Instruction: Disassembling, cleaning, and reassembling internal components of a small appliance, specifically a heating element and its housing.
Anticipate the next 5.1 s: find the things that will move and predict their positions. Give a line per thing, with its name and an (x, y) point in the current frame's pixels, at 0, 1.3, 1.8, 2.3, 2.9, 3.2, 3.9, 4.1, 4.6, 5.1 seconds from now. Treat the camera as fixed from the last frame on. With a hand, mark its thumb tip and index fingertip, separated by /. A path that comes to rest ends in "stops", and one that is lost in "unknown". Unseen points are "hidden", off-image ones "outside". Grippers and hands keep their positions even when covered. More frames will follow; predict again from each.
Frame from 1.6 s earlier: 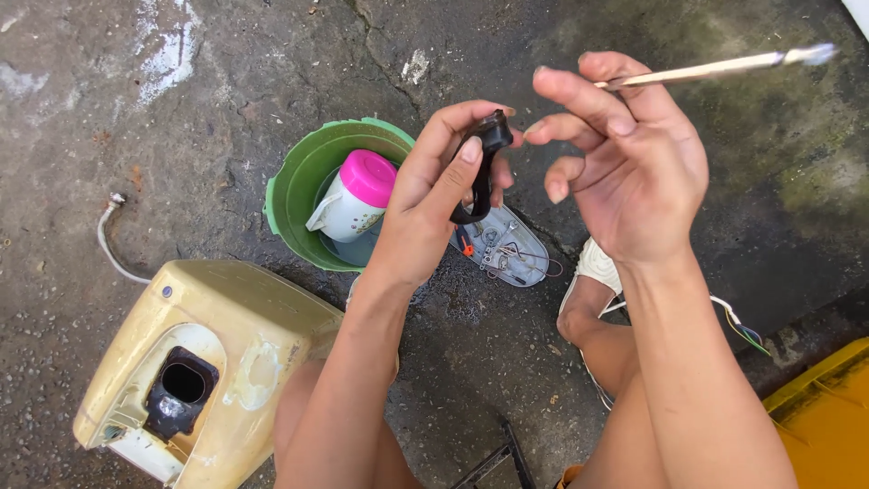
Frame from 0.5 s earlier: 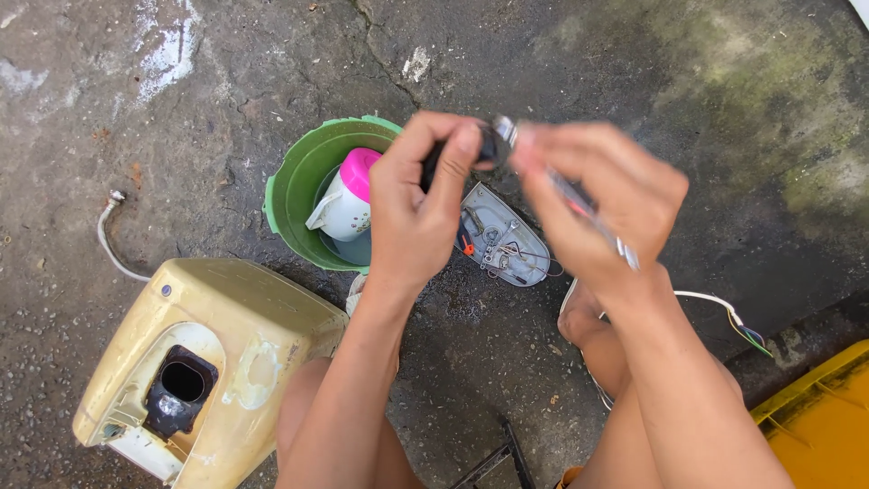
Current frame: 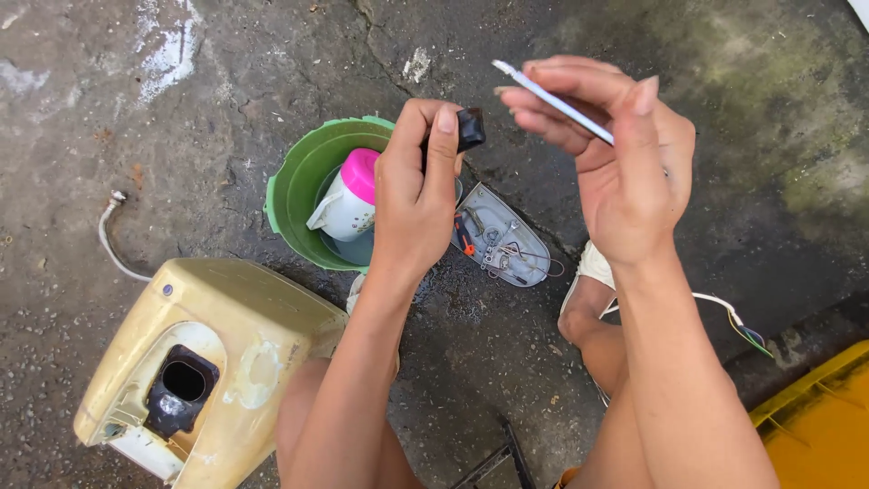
black rubber gasket ring: (455, 137) (441, 143) (463, 169) (451, 163) (446, 163) (440, 162) (444, 167) (446, 152) (504, 197) (455, 152)
metal screwdriver shaft: (581, 120) (540, 205) (581, 169) (535, 217) (521, 216) (507, 215) (558, 194) (535, 215) (575, 132) (533, 217)
left hand: (447, 120)/(465, 126) (434, 128)/(449, 130) (449, 143)/(471, 157) (434, 132)/(460, 138) (428, 126)/(459, 145) (423, 123)/(451, 131) (431, 141)/(449, 159) (437, 132)/(450, 154) (499, 180)/(510, 193) (449, 134)/(457, 148)
right hand: (649, 93)/(554, 78) (529, 187)/(514, 198) (612, 133)/(559, 165) (532, 205)/(515, 216) (505, 211)/(498, 219) (494, 219)/(490, 224) (577, 172)/(535, 193) (526, 205)/(515, 215) (572, 108)/(544, 104) (512, 208)/(515, 217)

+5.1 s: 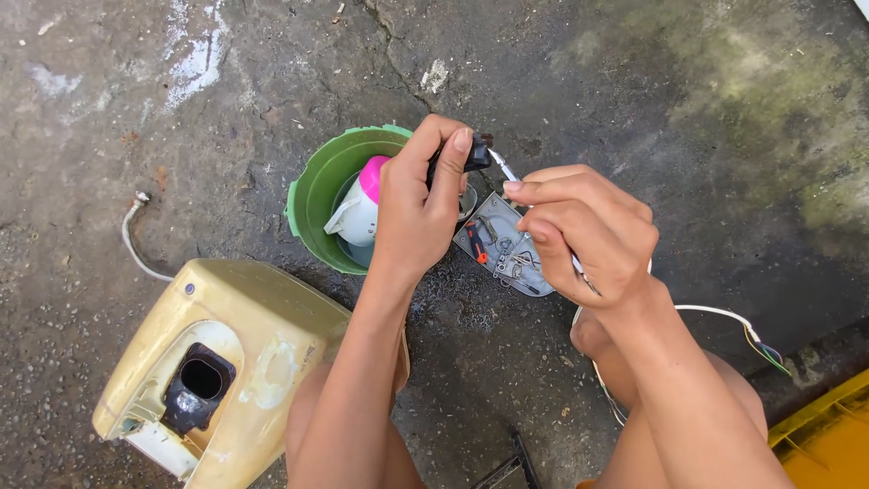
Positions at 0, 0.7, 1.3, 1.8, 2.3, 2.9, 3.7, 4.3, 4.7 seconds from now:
black rubber gasket ring: (468, 156) (488, 170) (512, 194) (471, 159) (470, 156) (470, 156) (476, 157) (479, 162) (478, 156)
metal screwdriver shaft: (545, 221) (603, 198) (570, 166) (534, 215) (529, 212) (523, 213) (524, 218) (567, 173) (520, 220)
left hand: (464, 138)/(471, 152) (481, 155)/(486, 167) (508, 183)/(513, 190) (465, 145)/(468, 155) (463, 140)/(465, 152) (462, 141)/(464, 154) (468, 146)/(466, 160) (467, 143)/(470, 168) (468, 139)/(471, 163)
right hand: (524, 212)/(527, 221) (610, 183)/(582, 199) (570, 154)/(549, 168) (511, 203)/(517, 212) (503, 200)/(509, 201) (493, 210)/(509, 217) (498, 216)/(515, 227) (567, 151)/(540, 169) (503, 207)/(501, 220)

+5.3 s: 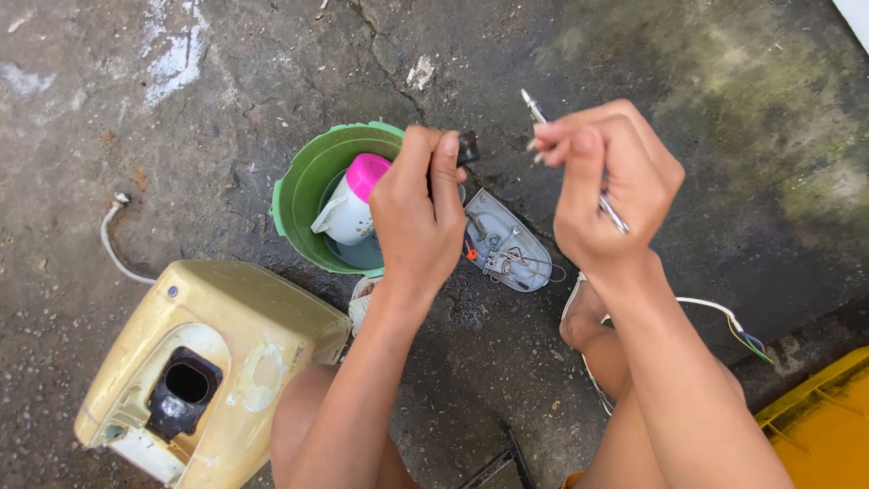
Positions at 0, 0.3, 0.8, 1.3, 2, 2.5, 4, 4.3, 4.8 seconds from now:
black rubber gasket ring: (464, 149) (468, 147) (451, 156) (450, 162) (437, 155) (456, 151) (478, 121) (488, 117) (505, 138)
metal screwdriver shaft: (574, 160) (532, 205) (608, 137) (588, 138) (596, 143) (554, 166) (608, 131) (610, 129) (603, 134)
left hand: (451, 142)/(451, 158) (454, 144)/(458, 150) (439, 147)/(445, 161) (436, 153)/(446, 159) (424, 143)/(438, 148) (445, 142)/(456, 141) (438, 130)/(460, 134) (463, 156)/(475, 133) (480, 160)/(494, 139)
right hand: (575, 124)/(543, 134) (527, 176)/(507, 196) (652, 85)/(609, 131) (592, 92)/(567, 125) (600, 98)/(572, 133) (584, 133)/(515, 154) (575, 130)/(583, 116) (577, 130)/(587, 115) (573, 136)/(561, 113)

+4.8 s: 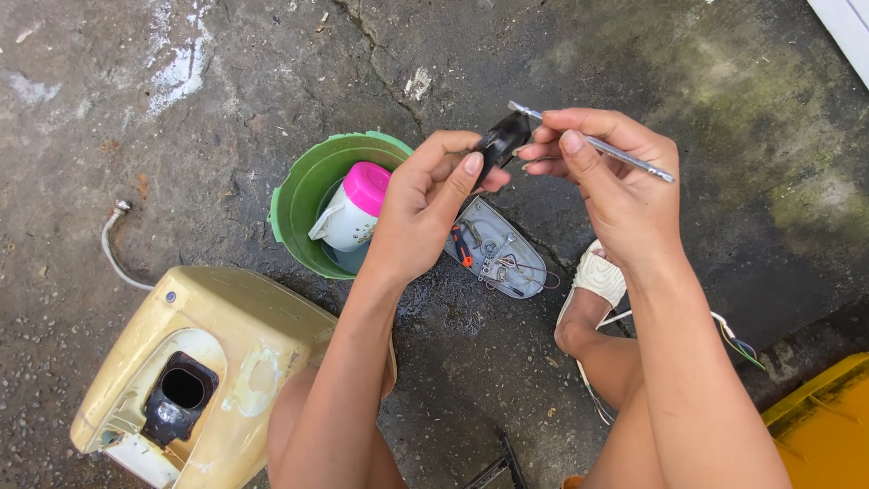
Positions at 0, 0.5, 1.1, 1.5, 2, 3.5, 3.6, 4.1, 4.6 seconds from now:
black rubber gasket ring: (498, 145) (502, 145) (502, 156) (499, 163) (505, 156) (511, 145) (508, 137) (505, 138) (497, 129)
metal screwdriver shaft: (592, 141) (598, 165) (585, 176) (564, 186) (589, 188) (580, 191) (576, 194) (566, 192) (542, 203)
left hand: (474, 166)/(488, 146) (484, 176)/(491, 146) (483, 174)/(505, 150) (480, 169)/(501, 151) (483, 166)/(501, 144) (497, 170)/(510, 144) (504, 175)/(510, 132) (506, 176)/(512, 134) (488, 181)/(498, 136)
right hand: (563, 144)/(552, 121) (543, 158)/(552, 139) (531, 165)/(532, 159) (510, 167)/(517, 161) (534, 167)/(542, 161) (531, 159)/(539, 153) (526, 159)/(536, 158) (512, 162)/(519, 158) (484, 178)/(488, 170)

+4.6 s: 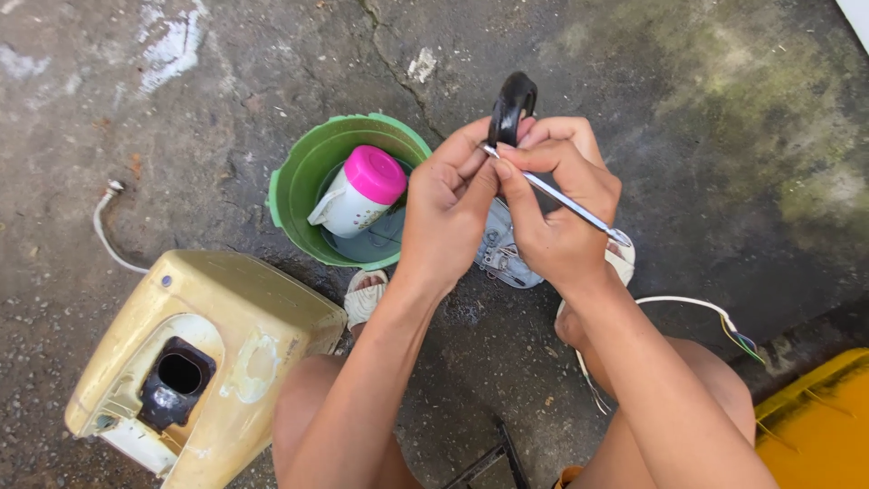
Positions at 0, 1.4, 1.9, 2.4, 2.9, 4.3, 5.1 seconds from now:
metal screwdriver shaft: (558, 196) (565, 186) (564, 198) (567, 188) (561, 191) (547, 206) (546, 214)
left hand: (501, 170)/(513, 123) (508, 162)/(511, 121) (507, 166)/(519, 127) (496, 152)/(497, 114) (500, 157)/(506, 119) (505, 168)/(516, 130) (504, 163)/(511, 130)
right hand: (498, 168)/(503, 160) (511, 154)/(521, 151) (514, 167)/(522, 165) (512, 162)/(515, 153) (517, 170)/(530, 164) (507, 169)/(521, 174) (512, 172)/(527, 184)

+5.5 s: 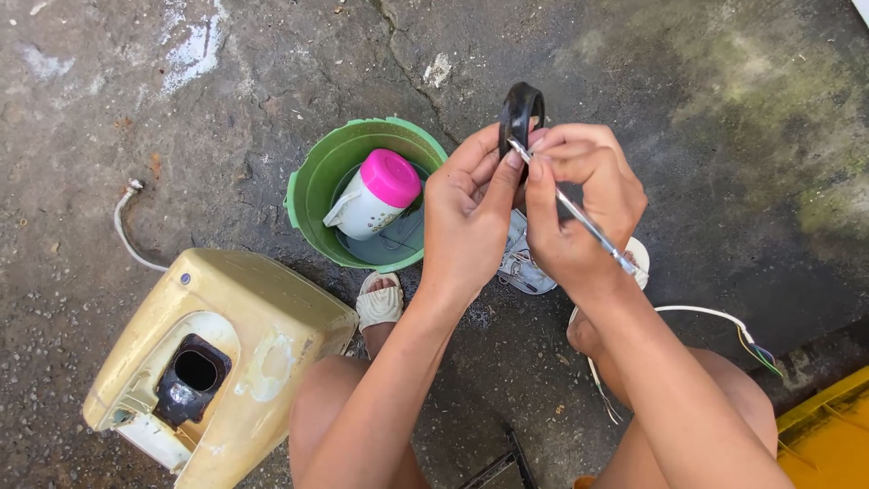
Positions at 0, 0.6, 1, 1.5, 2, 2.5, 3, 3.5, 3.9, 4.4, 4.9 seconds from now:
black rubber gasket ring: (521, 128) (522, 134) (521, 133) (526, 135) (525, 138) (522, 135) (530, 135) (536, 135) (522, 135) (519, 134) (466, 113)
metal screwdriver shaft: (572, 206) (565, 212) (565, 216) (568, 207) (571, 205) (573, 206) (591, 194) (595, 194) (584, 205) (631, 206) (618, 188)
left hand: (516, 154)/(529, 123) (514, 159)/(527, 128) (515, 160)/(528, 128) (520, 161)/(532, 131) (519, 162)/(532, 132) (515, 161)/(528, 127) (524, 163)/(536, 126) (528, 166)/(540, 125) (514, 154)/(527, 123) (490, 135)/(511, 129) (455, 126)/(465, 99)
right hand: (534, 153)/(535, 174) (530, 158)/(534, 180) (526, 163)/(531, 184) (536, 154)/(542, 173) (538, 151)/(542, 173) (544, 152)/(543, 179) (557, 140)/(557, 166) (558, 140)/(563, 168) (547, 154)/(543, 180) (602, 151)/(593, 174) (583, 144)/(599, 157)

